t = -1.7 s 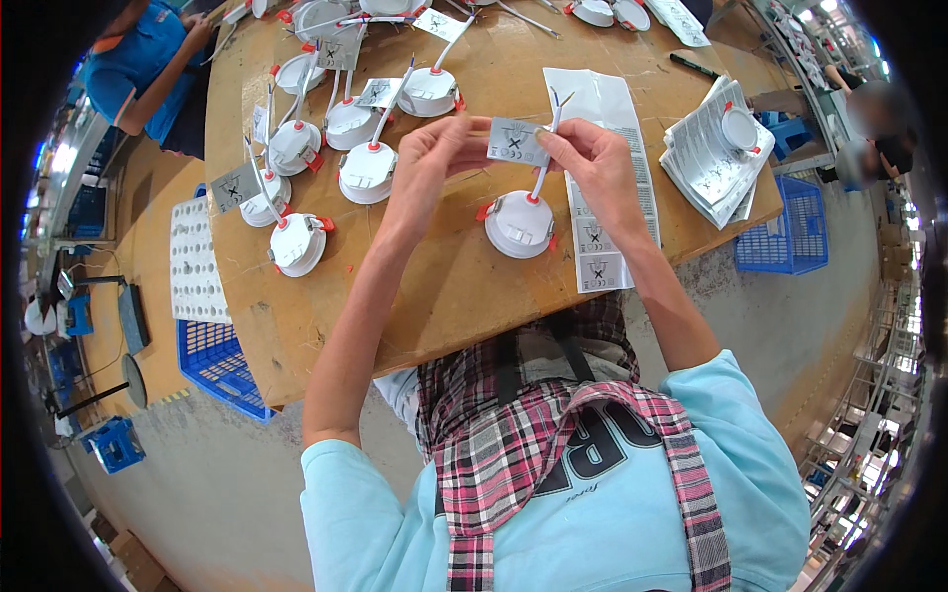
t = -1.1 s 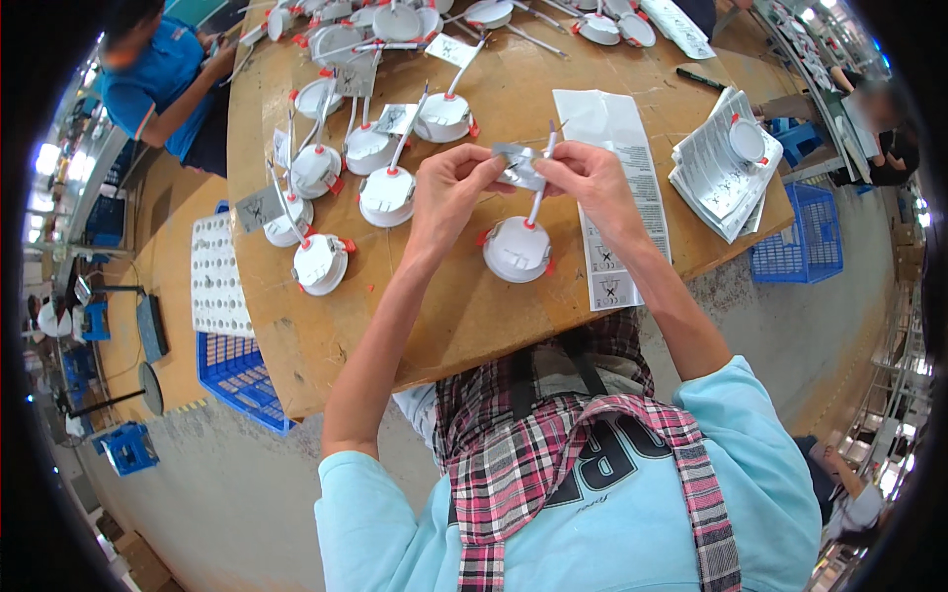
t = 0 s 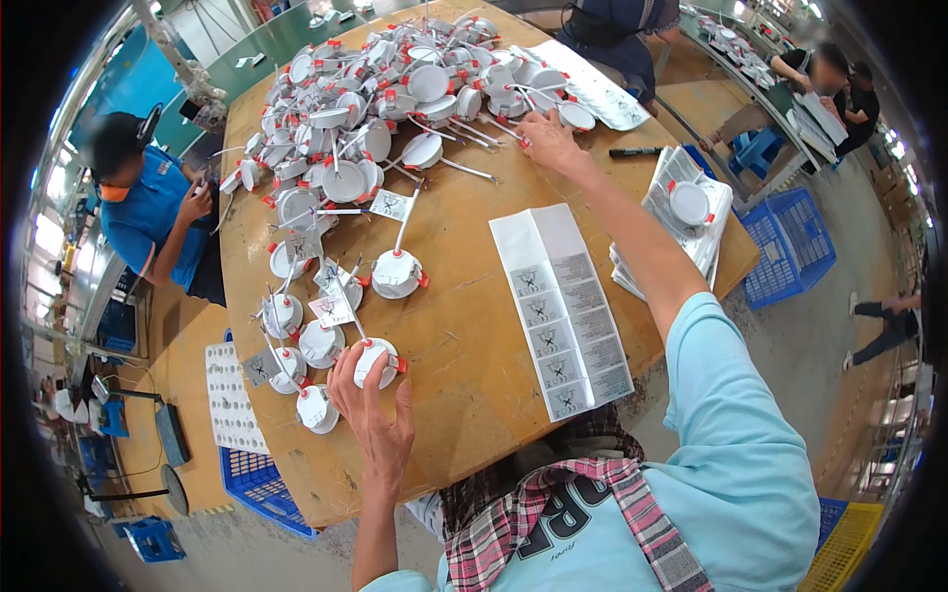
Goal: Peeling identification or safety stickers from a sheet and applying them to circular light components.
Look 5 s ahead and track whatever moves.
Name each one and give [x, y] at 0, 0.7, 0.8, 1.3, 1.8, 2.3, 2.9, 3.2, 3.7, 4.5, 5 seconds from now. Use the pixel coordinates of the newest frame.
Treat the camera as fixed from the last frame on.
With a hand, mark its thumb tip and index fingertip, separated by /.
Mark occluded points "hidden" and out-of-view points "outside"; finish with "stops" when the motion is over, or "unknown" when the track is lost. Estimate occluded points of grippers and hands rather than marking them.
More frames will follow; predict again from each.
white round downlight with cable: [539, 130] [451, 225] [424, 293] [449, 373] [434, 389] [426, 383] stops
long sticker backing sheet: [560, 312] [560, 312] [560, 312] [560, 312] [560, 312] [562, 329] [560, 335] [565, 337] [557, 334] [561, 323] [543, 316]
silver safety sticker: hidden hidden hidden hidden [556, 296] [556, 296] [556, 296] [553, 311] [536, 308] [533, 302] [558, 293]
left hand: [400, 385]/[384, 356] [459, 337]/[409, 286] [446, 333]/[391, 285] [473, 374]/[417, 331] [457, 386]/[409, 353] [508, 293]/[480, 279] [506, 278]/[506, 282] [505, 287]/[510, 287] [504, 287]/[505, 286] [507, 278]/[506, 276] [502, 255]/[496, 253]
right hand: [532, 151]/[519, 135] [442, 257]/[425, 236] [419, 324]/[400, 295] [449, 304]/[446, 309] [537, 287]/[535, 274] [560, 331]/[554, 315] [553, 335]/[551, 326] [536, 304]/[539, 295] [531, 304]/[536, 293] [537, 295]/[539, 285] [569, 300]/[579, 290]

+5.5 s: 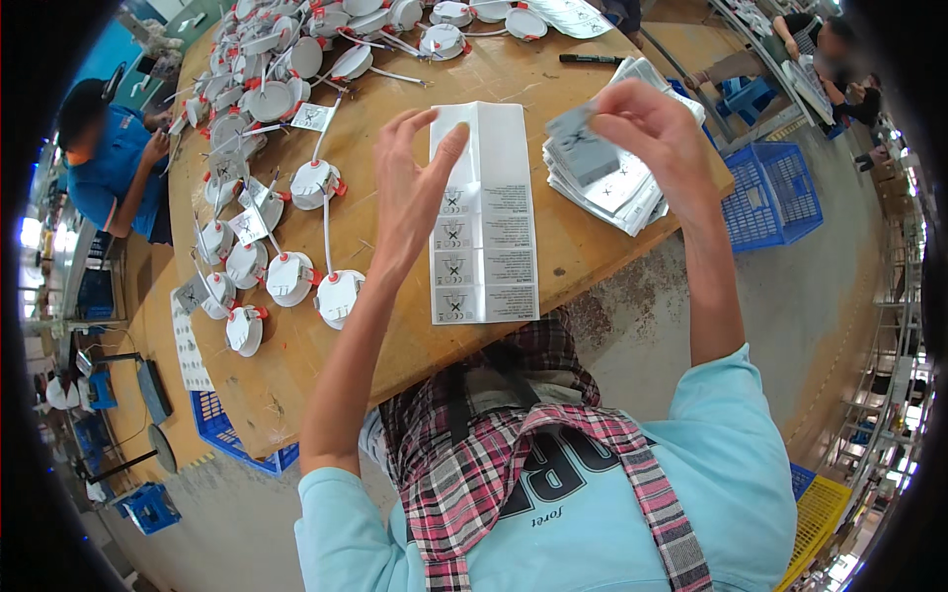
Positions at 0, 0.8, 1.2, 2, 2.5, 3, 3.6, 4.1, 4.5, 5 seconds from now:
white round downlight with cable: [339, 297] [345, 294] [366, 338] [373, 336] [373, 336] [373, 336] [373, 336] [373, 336] [373, 336] [389, 330]
silver safety sticker: [582, 144] [457, 203] [382, 289] [339, 295] [339, 269] [342, 262] [342, 260] [340, 263] [340, 259] [325, 276]
left hand: [451, 139]/[428, 120] [371, 273]/[332, 239] [366, 329]/[324, 288] [336, 287]/[339, 284] [334, 261]/[336, 260] [334, 253]/[337, 254] [330, 251]/[336, 252] [329, 253]/[334, 255] [338, 261]/[343, 248] [383, 294]/[308, 262]
right hand: [601, 114]/[598, 104] [491, 197]/[496, 194] [407, 268]/[412, 257] [375, 277]/[379, 267] [363, 250]/[368, 241] [366, 244]/[369, 234] [362, 242]/[363, 233] [363, 245]/[362, 235] [362, 247]/[361, 231] [332, 246]/[338, 200]

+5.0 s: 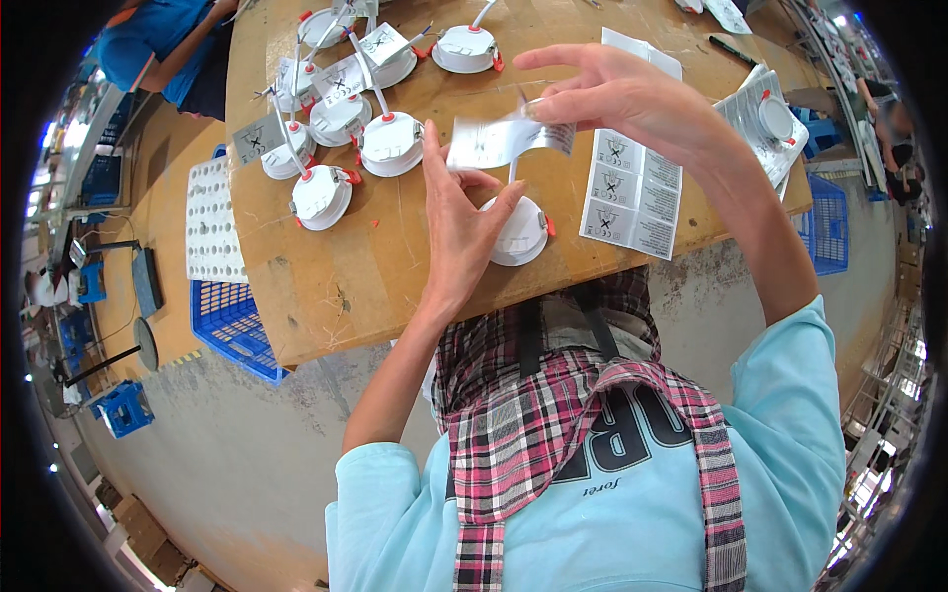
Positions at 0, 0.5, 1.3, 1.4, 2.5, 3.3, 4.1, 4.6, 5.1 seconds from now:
silver safety sticker: [511, 141] [517, 183] [515, 155] [516, 155] [511, 143] [511, 145] [507, 144] [511, 125] [513, 146]
left hand: [520, 190]/[429, 132] [405, 156]/[470, 145] [499, 138]/[486, 137] [500, 138]/[487, 137] [493, 123]/[487, 127] [494, 122]/[489, 127] [495, 115]/[493, 115] [519, 223]/[496, 183] [530, 230]/[499, 200]
right hand: [536, 110]/[519, 70] [560, 177]/[525, 108] [554, 153]/[542, 106] [554, 152]/[543, 105] [544, 141]/[538, 105] [543, 143]/[538, 108] [513, 137]/[520, 132] [530, 123]/[539, 127] [534, 138]/[540, 125]

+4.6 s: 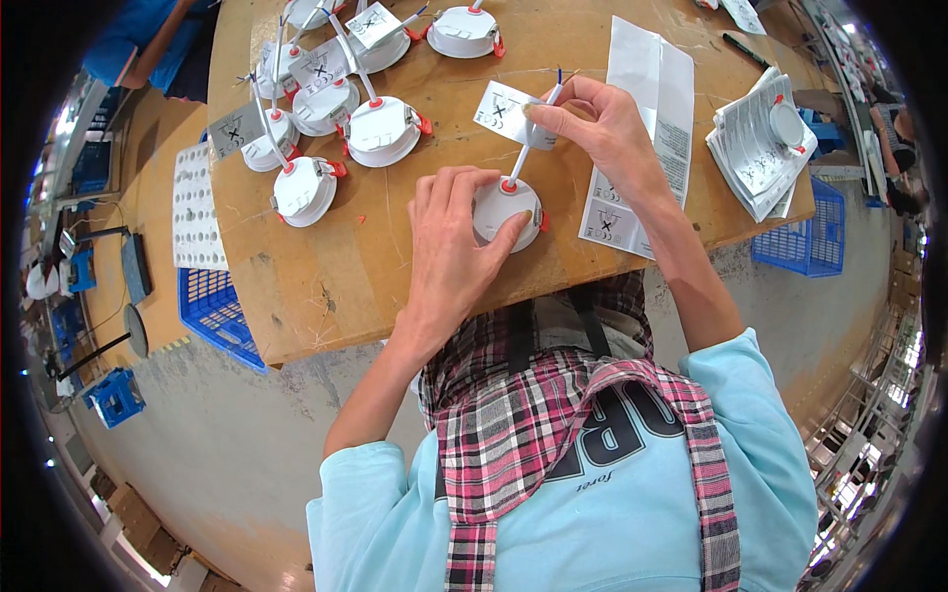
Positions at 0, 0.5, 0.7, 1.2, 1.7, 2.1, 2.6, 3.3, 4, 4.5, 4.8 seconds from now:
white round downlight with cable: [507, 215] [528, 237] [530, 248] [530, 251] [529, 244] [530, 237] [531, 235] [532, 236] [530, 235] [532, 232] [530, 222]
silver safety sticker: [512, 115] [514, 138] [509, 160] [517, 180] [523, 152] [528, 140] [529, 137] [525, 135] [517, 138] [523, 134] [515, 126]
left hand: [516, 220]/[494, 177] [528, 228]/[496, 195] [458, 173]/[455, 142] [545, 163]/[568, 136] [509, 143]/[524, 134] [499, 134]/[519, 127] [497, 132]/[521, 127] [487, 130]/[517, 127] [498, 129]/[509, 129] [496, 126]/[511, 129] [489, 119]/[504, 123]
right hand: [534, 115]/[543, 119] [538, 131]/[544, 117] [539, 156]/[543, 143] [550, 181]/[557, 160] [552, 149]/[550, 139] [557, 131]/[551, 128] [558, 128]/[550, 112] [553, 125]/[547, 114] [546, 127]/[538, 122] [550, 127]/[541, 128] [546, 129]/[532, 133]

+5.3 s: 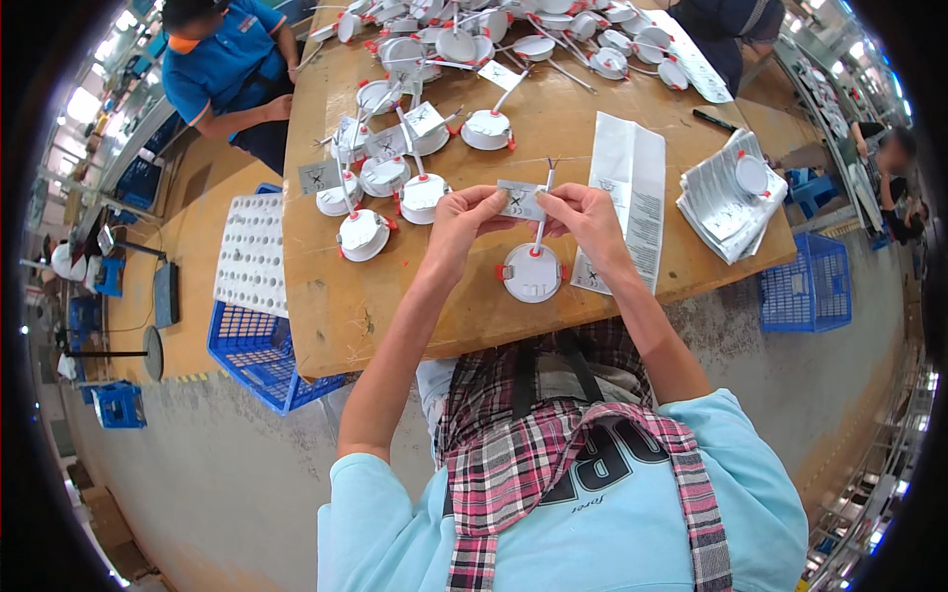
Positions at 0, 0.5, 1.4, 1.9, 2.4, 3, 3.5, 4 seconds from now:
white round downlight with cable: [532, 272] [542, 243] [533, 260] [536, 251] [501, 196] stops
silver safety sticker: [521, 200] [507, 177] [490, 201] [504, 187] [491, 158] [477, 128] stops
left hand: [502, 192]/[515, 196] [677, 545]/[772, 523] [621, 552]/[692, 576] [528, 259]/[503, 214] [495, 185]/[495, 175] [535, 225]/[540, 198] [573, 214]/[583, 199] [684, 201]/[686, 185]
right hand: [543, 199]/[538, 207] [552, 167]/[556, 165] [518, 287]/[543, 236] [516, 287]/[560, 228] [608, 262]/[631, 216] [657, 248]/[654, 231] [720, 238]/[740, 219] [739, 231]/[758, 229]

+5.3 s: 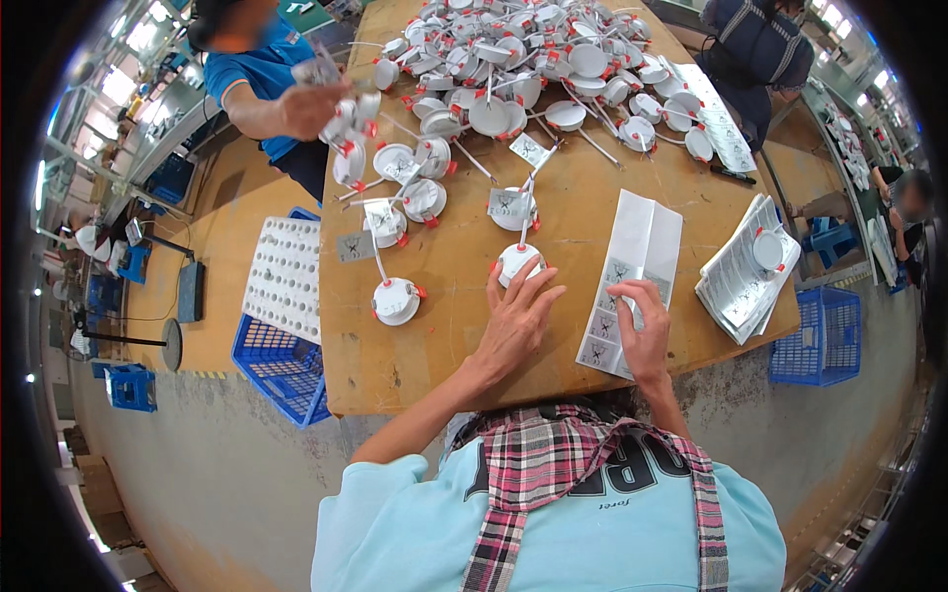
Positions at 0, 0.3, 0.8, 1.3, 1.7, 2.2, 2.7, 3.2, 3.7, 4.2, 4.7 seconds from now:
white round downlight with cable: [520, 266] [505, 237] [454, 229] stops
white round downlight with cable: [637, 133] [637, 133] [637, 133] [637, 133] [630, 126] [633, 121] [573, 250] [538, 289] [545, 302] [539, 297] [533, 289]
silver safety sticker: [508, 204] [503, 181] [484, 179] [464, 177] stops
left hand: [544, 307]/[558, 290] [520, 269]/[541, 254] [414, 283]/[414, 250] [498, 310]/[511, 292] [517, 313]/[532, 308] [547, 297]/[562, 291] [582, 271]/[564, 218] [543, 300]/[545, 260] [554, 307]/[554, 286] [545, 304]/[543, 282] [546, 299]/[538, 267]
right hand: [623, 303]/[616, 291] [616, 292]/[607, 283] [526, 223]/[521, 193] [663, 140]/[659, 130] [640, 149]/[634, 124] [621, 138]/[610, 126] [579, 212]/[572, 227] [572, 246]/[565, 273] [587, 238]/[576, 248] [667, 178]/[652, 172] [617, 193]/[600, 191]

